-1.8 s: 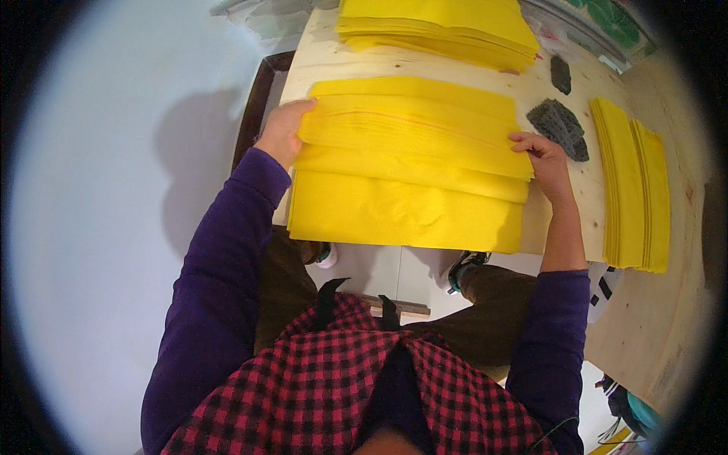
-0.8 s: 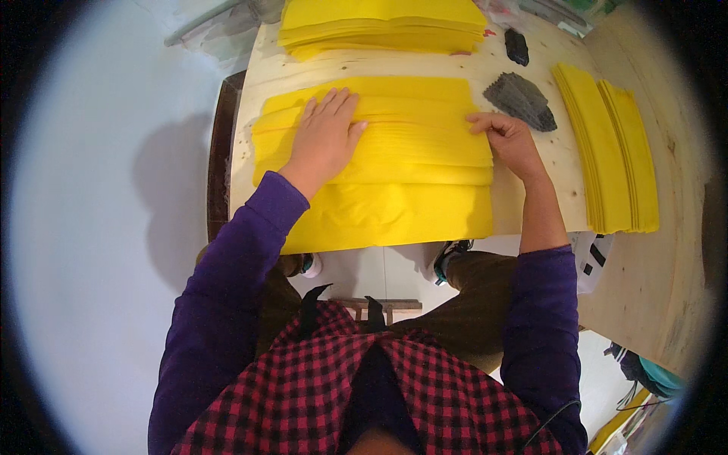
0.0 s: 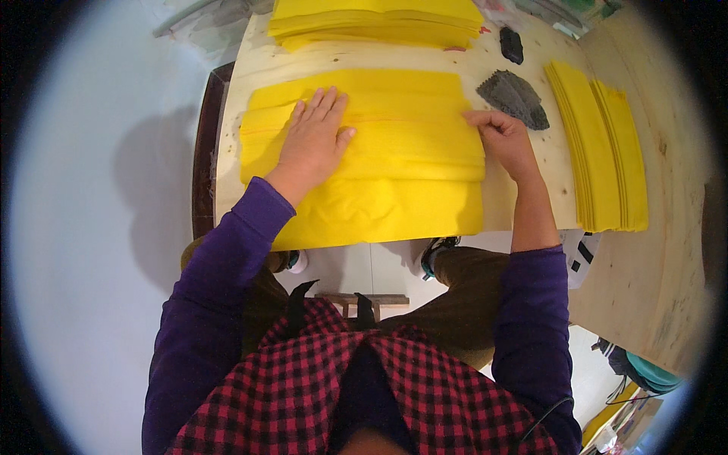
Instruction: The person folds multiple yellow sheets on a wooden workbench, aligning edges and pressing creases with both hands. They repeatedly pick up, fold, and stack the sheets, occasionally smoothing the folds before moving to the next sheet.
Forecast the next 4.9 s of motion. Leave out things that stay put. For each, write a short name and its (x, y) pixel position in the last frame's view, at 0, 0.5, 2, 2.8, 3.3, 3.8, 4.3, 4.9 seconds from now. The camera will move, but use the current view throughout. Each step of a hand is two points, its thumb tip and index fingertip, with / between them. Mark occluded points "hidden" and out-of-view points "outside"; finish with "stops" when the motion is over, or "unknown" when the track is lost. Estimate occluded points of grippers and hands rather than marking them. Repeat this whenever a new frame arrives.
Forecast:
folded yellow sheet: (364, 136) (362, 140) (349, 141) (351, 143) (346, 143) (348, 142) (346, 143) (338, 144)
left hand: (348, 129)/(341, 96) (350, 132)/(343, 98) (309, 132)/(302, 103) (327, 141)/(320, 110) (286, 106)/(281, 103) (296, 110)/(288, 106) (294, 109)/(286, 104) (279, 104)/(274, 107)
right hand: (481, 128)/(471, 124) (493, 101)/(485, 91) (374, 121)/(377, 90) stops

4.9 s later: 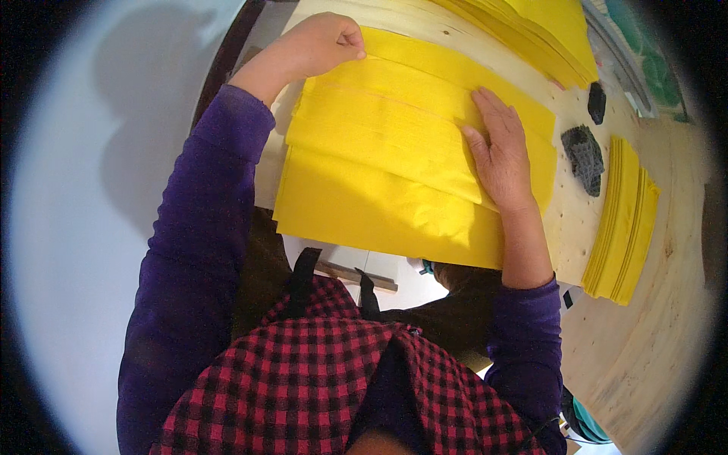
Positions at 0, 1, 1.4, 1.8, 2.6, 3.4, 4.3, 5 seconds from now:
folded yellow sheet: (415, 125) (444, 132) stops
left hand: (363, 49)/(352, 49) (401, 118)/(416, 81) (396, 119)/(413, 82) (394, 117)/(408, 79) (462, 113)/(457, 67) (453, 133)/(458, 85) (450, 126)/(445, 83) (389, 97)/(361, 49)
right hand: (465, 127)/(478, 94) (462, 125)/(487, 90) (406, 135)/(444, 88) (478, 134)/(526, 121) (500, 134)/(543, 131) (428, 95)/(463, 70) (448, 105)/(487, 92) (500, 141)/(542, 137)

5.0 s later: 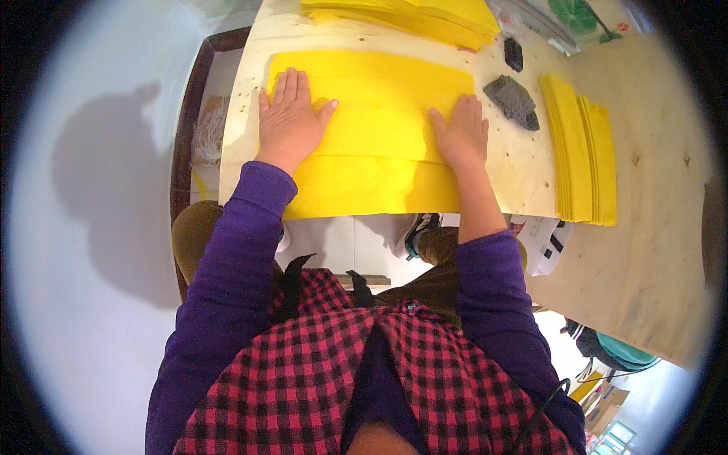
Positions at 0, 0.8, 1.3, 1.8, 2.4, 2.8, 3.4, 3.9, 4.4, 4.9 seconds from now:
folded yellow sheet: (375, 118) (375, 118) (375, 118) (382, 115) (401, 119) (448, 175) (505, 263) (593, 207) (572, 171) (573, 167)
left hand: (328, 102)/(298, 72) (328, 102)/(298, 71) (333, 100)/(300, 71) (332, 100)/(299, 71) (291, 97)/(275, 68) (390, 208)/(414, 216) (461, 227)/(468, 215) (585, 146)/(583, 143) (561, 115)/(559, 112) (555, 103)/(553, 92)
right hand: (431, 112)/(468, 98) (394, 106)/(427, 83) (475, 120)/(497, 111) (444, 103)/(450, 89) (493, 100)/(487, 95) (534, 186)/(529, 173) (547, 303)/(548, 299) (594, 265)/(595, 257) (586, 212)/(588, 212) (584, 216)/(591, 213)

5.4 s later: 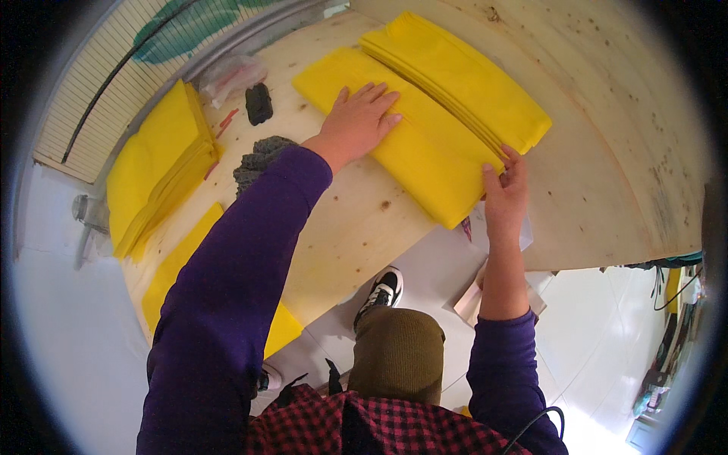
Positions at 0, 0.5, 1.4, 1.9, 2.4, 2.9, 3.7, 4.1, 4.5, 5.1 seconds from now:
stack of folded yellow sheets: (405, 130) (405, 130) (404, 130) (407, 130) (408, 131) (410, 129) (384, 165) (386, 177) (490, 107) (479, 86)
left hand: (396, 118)/(392, 93) (396, 117)/(392, 95) (335, 81)/(338, 83) (344, 76)/(340, 79) (342, 72)/(344, 75) (345, 69)/(345, 74) (300, 117)/(304, 114) (301, 128)/(312, 121) (399, 25)/(406, 22) (410, 30)/(415, 30)
right hand: (488, 166)/(499, 150) (488, 180)/(514, 157) (484, 186)/(488, 170) (485, 182)/(486, 170) (489, 190)/(483, 182) (492, 188)/(483, 178) (487, 217)/(458, 202) (476, 245)/(470, 228) (580, 207)/(569, 190) (552, 121)/(541, 121)

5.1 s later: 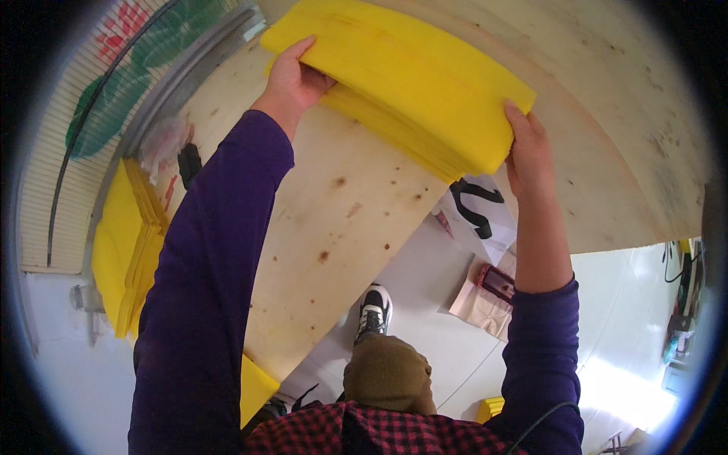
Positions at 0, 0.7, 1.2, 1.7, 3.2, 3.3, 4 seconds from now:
left hand: (314, 36)/(323, 32) (298, 32)/(301, 30) (297, 56)/(294, 67) (285, 57)/(288, 62) (247, 30)/(271, 28) stops
right hand: (511, 99)/(499, 98) (498, 82)/(497, 85) (508, 82)/(499, 86) (545, 147)/(533, 128) (523, 132)/(505, 111) (523, 131)/(505, 111) (530, 130)/(509, 108)

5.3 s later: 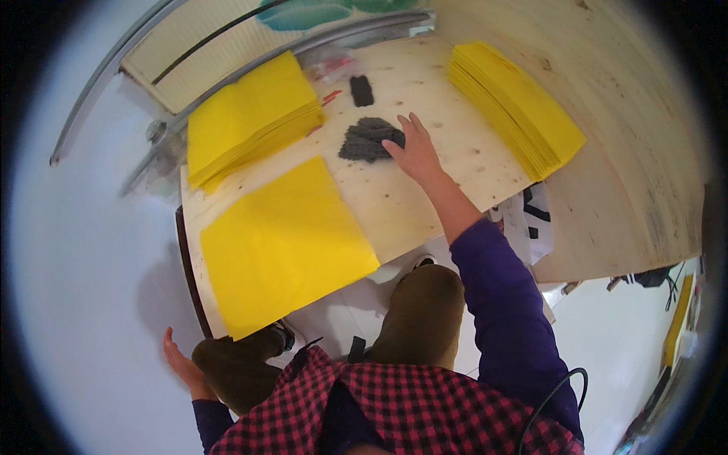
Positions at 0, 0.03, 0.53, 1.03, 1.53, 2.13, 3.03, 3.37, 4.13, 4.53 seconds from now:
dark gray cloth: (370, 139) (367, 139) (376, 125) (357, 125) (367, 123) stops
left hand: (167, 340)/(168, 327) (170, 344)/(171, 331) (183, 345)/(185, 334) (186, 346)/(186, 332) (225, 331)/(211, 315) (268, 314)/(258, 286) (223, 257)/(221, 249) (225, 254)/(221, 245) (226, 266)/(226, 257) (225, 268)/(224, 259)
right hand: (390, 142)/(402, 118) (383, 141)/(393, 116) (379, 112)/(392, 117) (365, 124)/(371, 117) (357, 220)/(356, 204) (349, 214)/(351, 198) (329, 187)/(334, 177) (328, 188)/(334, 178) (331, 199)/(337, 192) (334, 203)/(339, 194)

